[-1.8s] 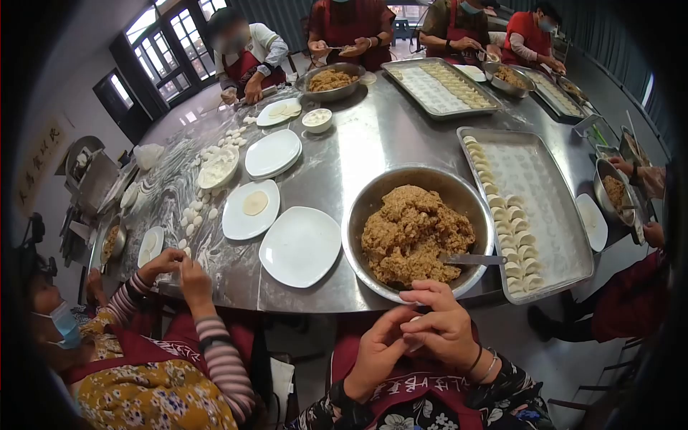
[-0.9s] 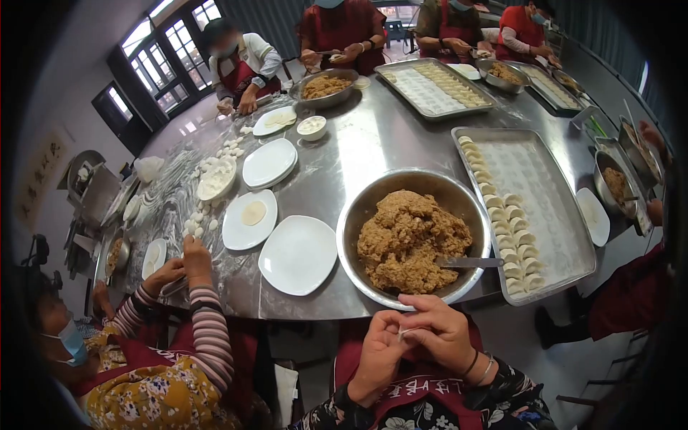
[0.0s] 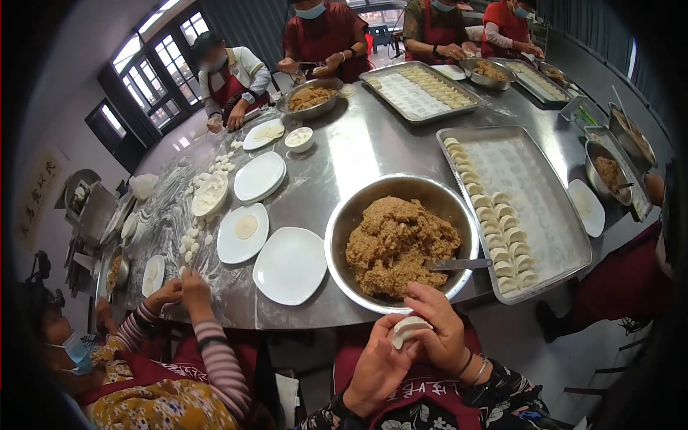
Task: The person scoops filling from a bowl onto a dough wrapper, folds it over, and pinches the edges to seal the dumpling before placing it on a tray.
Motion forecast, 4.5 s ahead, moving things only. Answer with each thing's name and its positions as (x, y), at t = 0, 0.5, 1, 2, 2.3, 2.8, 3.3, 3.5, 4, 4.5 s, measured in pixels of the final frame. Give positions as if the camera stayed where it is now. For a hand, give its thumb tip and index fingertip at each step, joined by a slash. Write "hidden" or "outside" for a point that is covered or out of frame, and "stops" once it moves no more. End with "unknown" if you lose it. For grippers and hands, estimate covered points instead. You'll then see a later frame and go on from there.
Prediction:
crescent dumpling: (409, 330) (398, 330) (394, 346) (404, 344) (407, 344) (420, 335) (427, 342) (450, 334) (532, 193) (492, 188)
left hand: (379, 337)/(402, 315) (357, 330)/(395, 311) (363, 327)/(406, 317) (376, 326)/(418, 327) (373, 323)/(418, 321) (376, 323)/(426, 313) (380, 321)/(427, 304) (409, 321)/(442, 300) (310, 303)/(329, 285) (292, 286)/(305, 271)
right hand: (413, 326)/(410, 302) (399, 331)/(399, 307) (401, 342)/(391, 332) (404, 353)/(398, 346) (408, 341)/(399, 334) (427, 328)/(417, 308) (430, 347)/(422, 321) (459, 331)/(449, 313) (529, 194)/(530, 189) (492, 186)/(491, 183)

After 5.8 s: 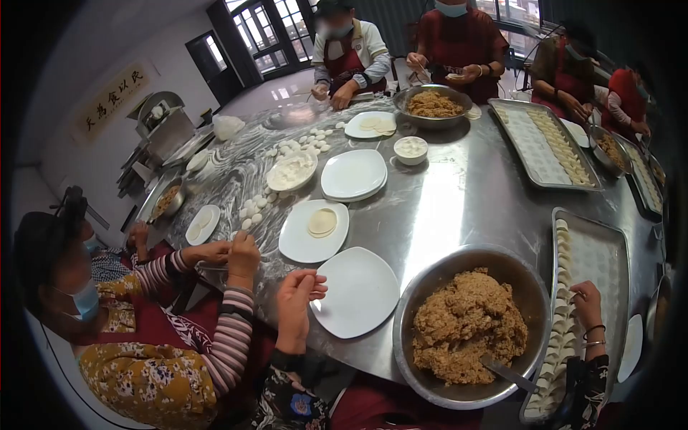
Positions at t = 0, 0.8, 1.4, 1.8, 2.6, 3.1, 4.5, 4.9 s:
dumpling wrapper: (323, 221) (323, 221) (323, 221) (334, 222) (370, 305) (350, 296) (345, 350) (347, 356)
flat metal filling spatula: (510, 375) (510, 375) (510, 375) (510, 375) (510, 375) (516, 369) (522, 372) (515, 357)
left hand: (309, 276)/(314, 273) (308, 258)/(306, 252) (329, 240)/(310, 220) (344, 232)/(333, 223) (367, 293)/(368, 284) (333, 293)/(336, 291) (337, 352)/(343, 336) (333, 356)/(345, 343)
right hand: (578, 299)/(575, 291) (581, 366)/(585, 355) (562, 403)/(563, 395) (551, 408)/(553, 400) outside/(536, 429) (519, 407)/(536, 389) (524, 399)/(530, 389) (517, 390)/(523, 379)

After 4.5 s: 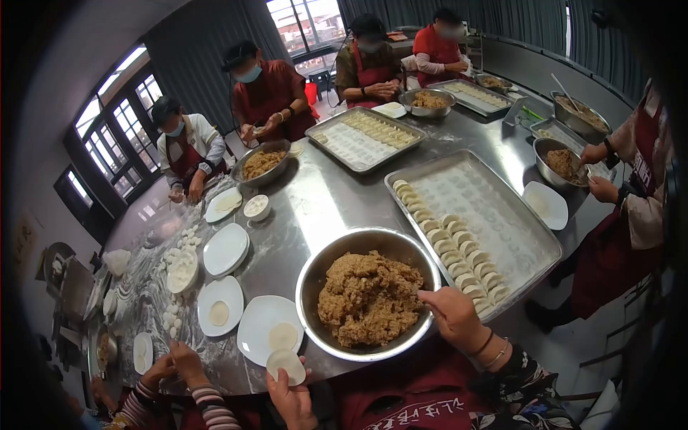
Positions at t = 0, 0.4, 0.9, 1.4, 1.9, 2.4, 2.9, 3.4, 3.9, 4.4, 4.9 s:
dumpling wrapper: (286, 367) (293, 371) (297, 376) (298, 375) (303, 375) (309, 373) (351, 343) (338, 349) (340, 354) (309, 359) (315, 360)
flat metal filling spatula: (415, 291) (403, 287) (402, 287) (410, 295) (395, 294) (406, 306) (379, 341) (378, 364) (396, 347) (394, 287) (401, 306)
left hand: (278, 368)/(276, 357) (279, 374)/(283, 362) (283, 380)/(289, 365) (282, 380)/(289, 365) (285, 380)/(293, 365) (288, 379)/(301, 362) (309, 352)/(345, 326) (295, 357)/(334, 332) (296, 364)/(331, 339) (274, 368)/(299, 346) (283, 367)/(307, 347)
right hand: (430, 304)/(424, 294) (422, 304)/(418, 294) (411, 298)/(411, 291) (421, 293)/(416, 293) (409, 306)/(404, 298) (418, 305)/(413, 303) (411, 363)/(399, 354) (415, 383)/(400, 380) (424, 336)/(417, 334) (419, 305)/(410, 296) (410, 315)/(404, 306)

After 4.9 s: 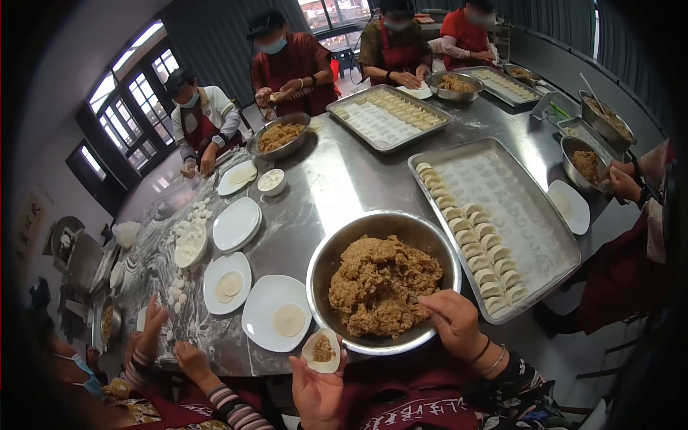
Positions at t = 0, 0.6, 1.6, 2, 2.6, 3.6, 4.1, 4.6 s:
flat metal filling spatula: (419, 300) (419, 286) (411, 277) (415, 283) (411, 280) (392, 354) (368, 365) (375, 345)
right hand: (429, 311)/(423, 301) (443, 287)/(435, 283) (447, 280)/(436, 275) (444, 281)/(436, 279) (439, 276)/(435, 278) (418, 352)/(408, 345) (397, 397)/(379, 396) (408, 338)/(397, 338)

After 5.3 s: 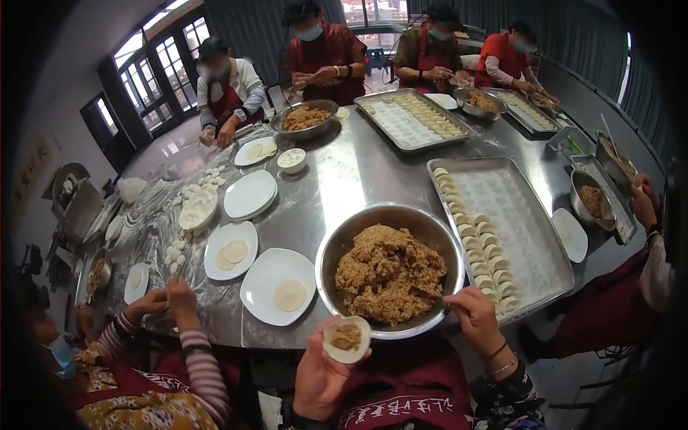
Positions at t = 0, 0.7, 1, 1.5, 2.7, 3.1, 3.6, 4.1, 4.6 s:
dumpling wrapper: (346, 339) (388, 351) (382, 347) (380, 347) (381, 358) stops
left hand: (306, 335)/(337, 319) (356, 342)/(390, 331) (354, 344)/(383, 332) (354, 345)/(379, 330) (390, 367)/(381, 342) (395, 363)/(387, 337) (397, 362)/(388, 341) (393, 361)/(388, 341) (390, 361)/(387, 343)
right hand: (457, 305)/(450, 299) (407, 367)/(404, 365) (403, 358)/(402, 352) (401, 363)/(396, 362) (414, 345)/(416, 334) (405, 354)/(404, 342) (404, 356)/(410, 348) (406, 355)/(407, 348) (404, 361)/(406, 354)

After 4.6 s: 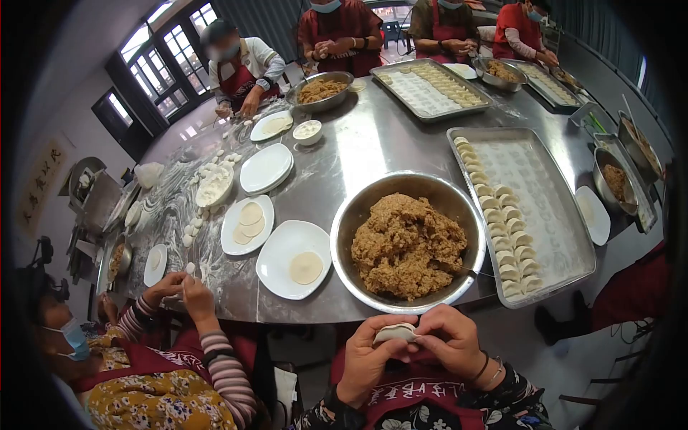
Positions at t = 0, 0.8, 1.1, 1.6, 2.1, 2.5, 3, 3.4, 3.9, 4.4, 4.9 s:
dumpling wrapper: (396, 334) (396, 336) (398, 343) (398, 334) (402, 336) (402, 332) (405, 336) (407, 334) (407, 338) stops

